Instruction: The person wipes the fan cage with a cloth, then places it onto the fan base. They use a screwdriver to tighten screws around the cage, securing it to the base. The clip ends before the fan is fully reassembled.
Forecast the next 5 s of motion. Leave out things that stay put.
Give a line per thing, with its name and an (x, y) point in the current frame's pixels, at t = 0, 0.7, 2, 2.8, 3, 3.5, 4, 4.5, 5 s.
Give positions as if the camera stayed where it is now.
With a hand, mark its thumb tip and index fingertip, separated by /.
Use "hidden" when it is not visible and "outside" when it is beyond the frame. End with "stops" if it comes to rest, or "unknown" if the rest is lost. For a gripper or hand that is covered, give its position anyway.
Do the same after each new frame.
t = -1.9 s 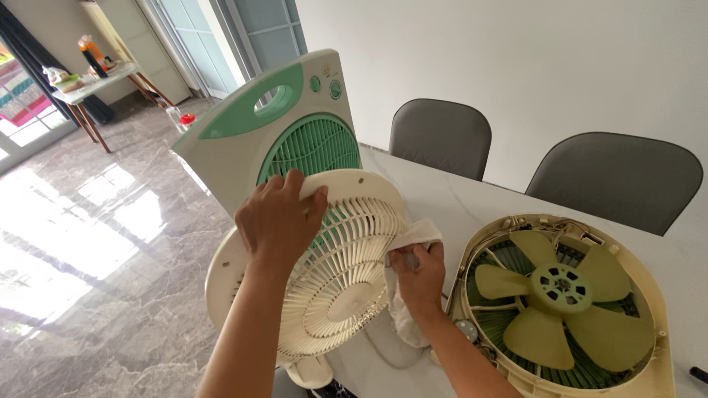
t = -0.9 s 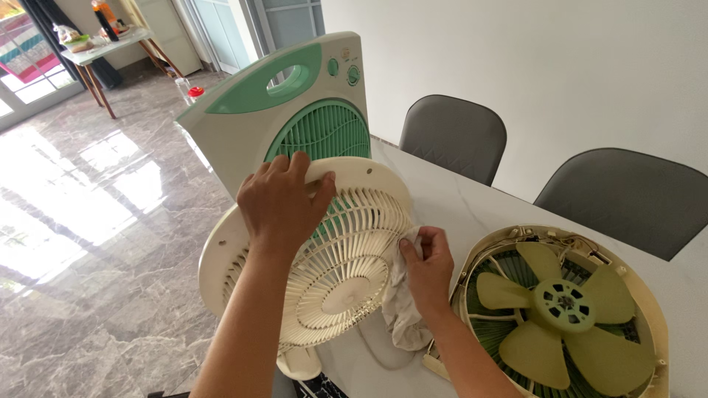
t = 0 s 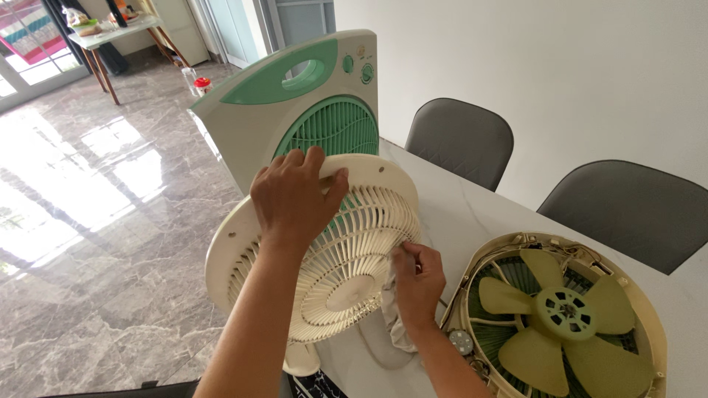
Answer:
white cloth: (393, 303) (406, 306) (409, 301) (402, 300) (399, 298) (396, 300) (400, 311) (408, 305) (406, 304)
right hand: (397, 253)/(403, 248) (407, 249)/(406, 245) (413, 239)/(429, 232) (405, 239)/(407, 240) (408, 237)/(412, 239) (400, 247)/(407, 240) (394, 254)/(409, 250) (406, 241)/(421, 238) (407, 242)/(419, 244)

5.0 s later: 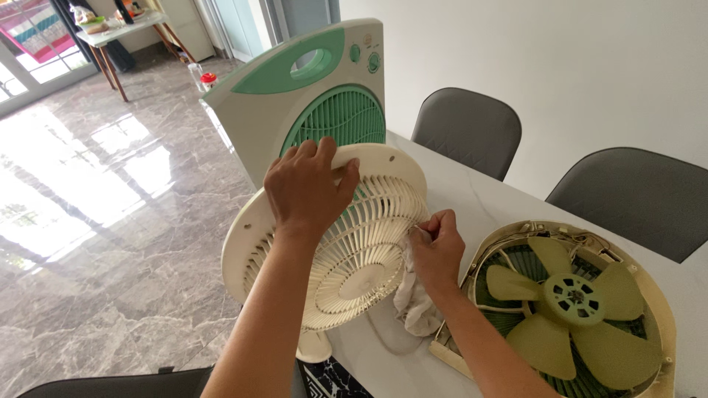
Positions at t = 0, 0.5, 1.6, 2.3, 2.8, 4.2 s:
right hand: (415, 232)/(427, 233) (399, 245)/(417, 249) (405, 237)/(411, 240) (409, 231)/(407, 230) (410, 231)/(412, 226) (400, 244)/(411, 252)

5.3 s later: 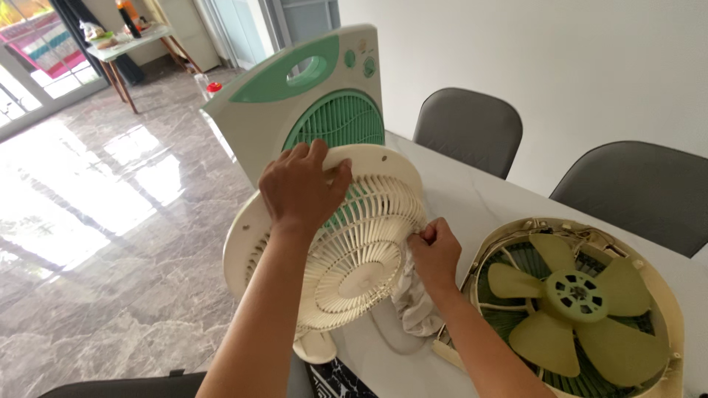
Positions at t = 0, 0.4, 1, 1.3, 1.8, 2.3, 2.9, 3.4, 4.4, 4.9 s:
right hand: (411, 238)/(424, 243) (412, 237)/(424, 244) (412, 242)/(425, 247) (407, 247)/(422, 250) (424, 240)/(437, 243) (413, 244)/(419, 248) (410, 248)/(416, 248) (420, 242)/(420, 244) (409, 257)/(411, 257) (418, 239)/(422, 239)

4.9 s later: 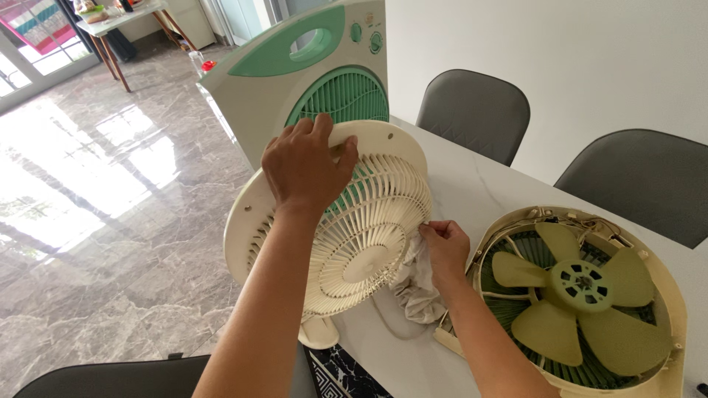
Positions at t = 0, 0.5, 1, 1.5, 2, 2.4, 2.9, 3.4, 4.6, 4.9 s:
right hand: (422, 225)/(426, 226) (424, 227)/(422, 228) (424, 224)/(424, 226) (424, 225)/(424, 225) (412, 235)/(414, 231) (427, 225)/(428, 226) (423, 227)/(439, 227) (413, 236)/(431, 236) (415, 245)/(427, 248) (425, 239)/(434, 240)

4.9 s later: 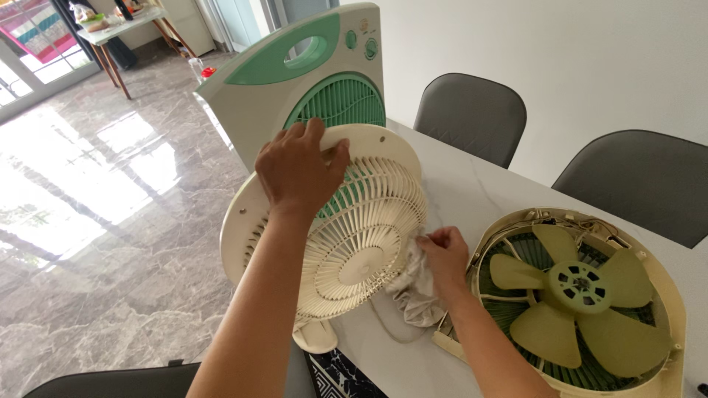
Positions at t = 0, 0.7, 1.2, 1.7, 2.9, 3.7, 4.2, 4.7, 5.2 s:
white cloth: (415, 284) (411, 287) (413, 282) (408, 283) (412, 282) (409, 285) (415, 269) (387, 277) (387, 279)
left hand: (341, 142)/(318, 147) (343, 142)/(321, 146) (343, 141)/(320, 142) (342, 144)/(321, 147) (341, 144)/(320, 148) (344, 145)/(323, 148) (320, 168)/(304, 151) (270, 229)/(279, 234) (285, 187)/(309, 214)
right hand: (421, 241)/(430, 242) (416, 232)/(416, 231) (421, 230)/(423, 231) (419, 231)/(424, 226) (421, 232)/(417, 234) (423, 236)/(420, 235) (414, 227)/(420, 223) (388, 237)/(396, 230) (398, 263)/(400, 260)

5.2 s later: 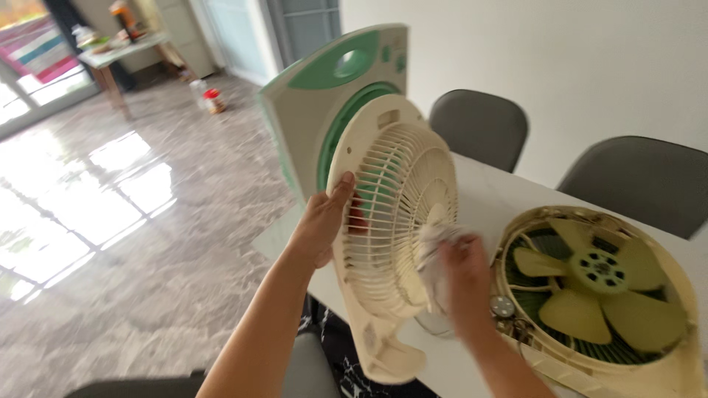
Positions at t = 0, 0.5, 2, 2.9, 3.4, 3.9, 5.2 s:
cream plastic fan cage: (393, 223) (414, 205) (403, 225) (403, 220) (406, 220) (397, 211) (459, 125)
white cloth: (434, 261) (418, 255) (453, 238) (448, 227) (464, 232) (447, 279) (484, 269)
left hand: (346, 174)/(364, 200) (350, 150)/(393, 190) (357, 180)/(351, 229) (346, 196)/(365, 229) (339, 201)/(361, 223) (319, 200)/(346, 218) (357, 130)/(356, 124)
right hand: (445, 245)/(444, 243) (397, 273)/(396, 243) (423, 135)/(426, 146) (451, 157)/(434, 150) (487, 168)/(483, 166) (446, 258)/(438, 259) (467, 267)/(468, 265)

